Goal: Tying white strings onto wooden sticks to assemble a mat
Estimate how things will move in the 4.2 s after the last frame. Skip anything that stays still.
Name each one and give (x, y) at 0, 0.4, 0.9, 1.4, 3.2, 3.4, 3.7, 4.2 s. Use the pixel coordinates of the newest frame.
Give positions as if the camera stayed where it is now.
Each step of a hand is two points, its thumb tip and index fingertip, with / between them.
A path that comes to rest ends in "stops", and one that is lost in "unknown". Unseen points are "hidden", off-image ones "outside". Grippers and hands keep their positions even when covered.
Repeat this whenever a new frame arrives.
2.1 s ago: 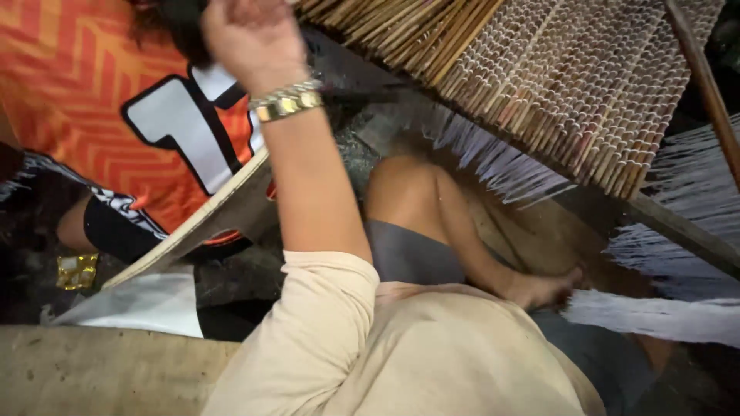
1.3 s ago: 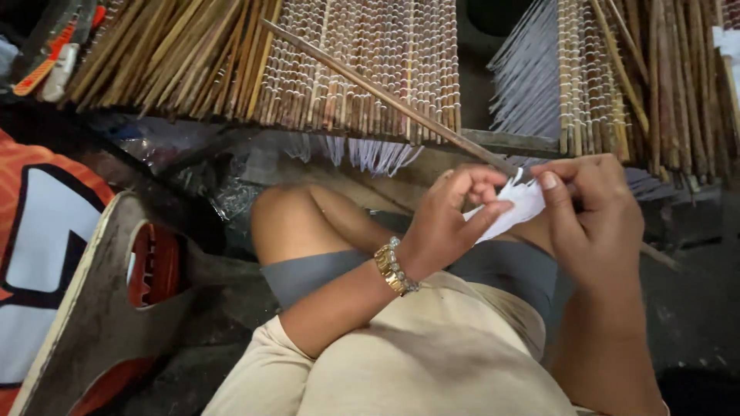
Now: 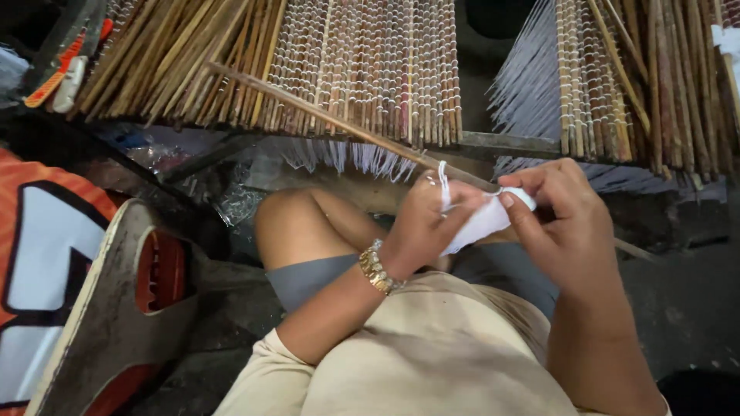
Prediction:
long wooden stick: (358, 132) (365, 122) (387, 133) (381, 124) hidden (461, 115) (371, 123) (340, 103)
bundle of white strings: (488, 218) (485, 219) (501, 220) (493, 224) hidden (533, 220) (503, 209) (504, 221)
left hand: (478, 196)/(487, 200) (475, 190)/(476, 190) (415, 157)/(426, 163) (452, 170)/(442, 163) (368, 189)/(376, 206) (480, 201)/(488, 200) (475, 165)/(494, 160) (496, 191)/(513, 191)
right hand: (509, 193)/(535, 216) (515, 188)/(543, 211) (539, 192)/(530, 174) (528, 187)/(530, 170) unknown

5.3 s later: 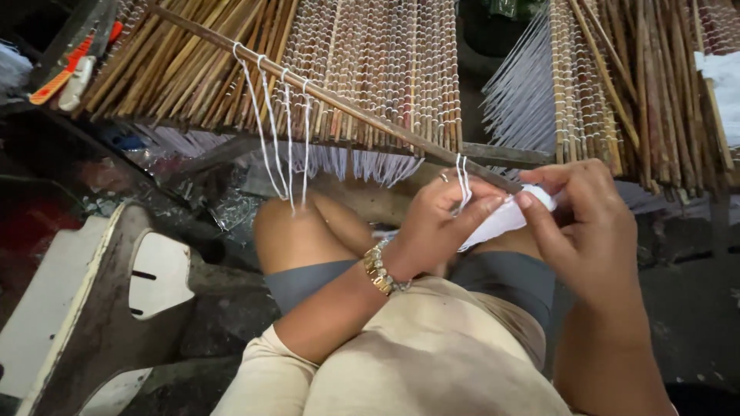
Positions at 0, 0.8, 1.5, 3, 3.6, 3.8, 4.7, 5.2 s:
long wooden stick: (341, 103) (374, 116) (358, 102) (443, 94) (345, 85) (353, 91) (318, 88) (331, 82)
bundle of white strings: (504, 217) (500, 235) (500, 225) (548, 213) (508, 231) (505, 225) (494, 222) (487, 224)
left hand: (495, 199)/(500, 200) (460, 183)/(467, 179) (442, 158)/(448, 181) (478, 192)/(492, 186) (512, 208)/(514, 199) (491, 186)/(500, 192) (480, 180)/(490, 185) (480, 181)/(485, 185)
right hand: (532, 191)/(558, 217) (575, 211)/(543, 186) (530, 190)/(527, 174) (609, 182)/(589, 151) (558, 195)/(547, 185) (561, 195)/(554, 189) (538, 193)/(537, 185) (549, 189)/(534, 177)

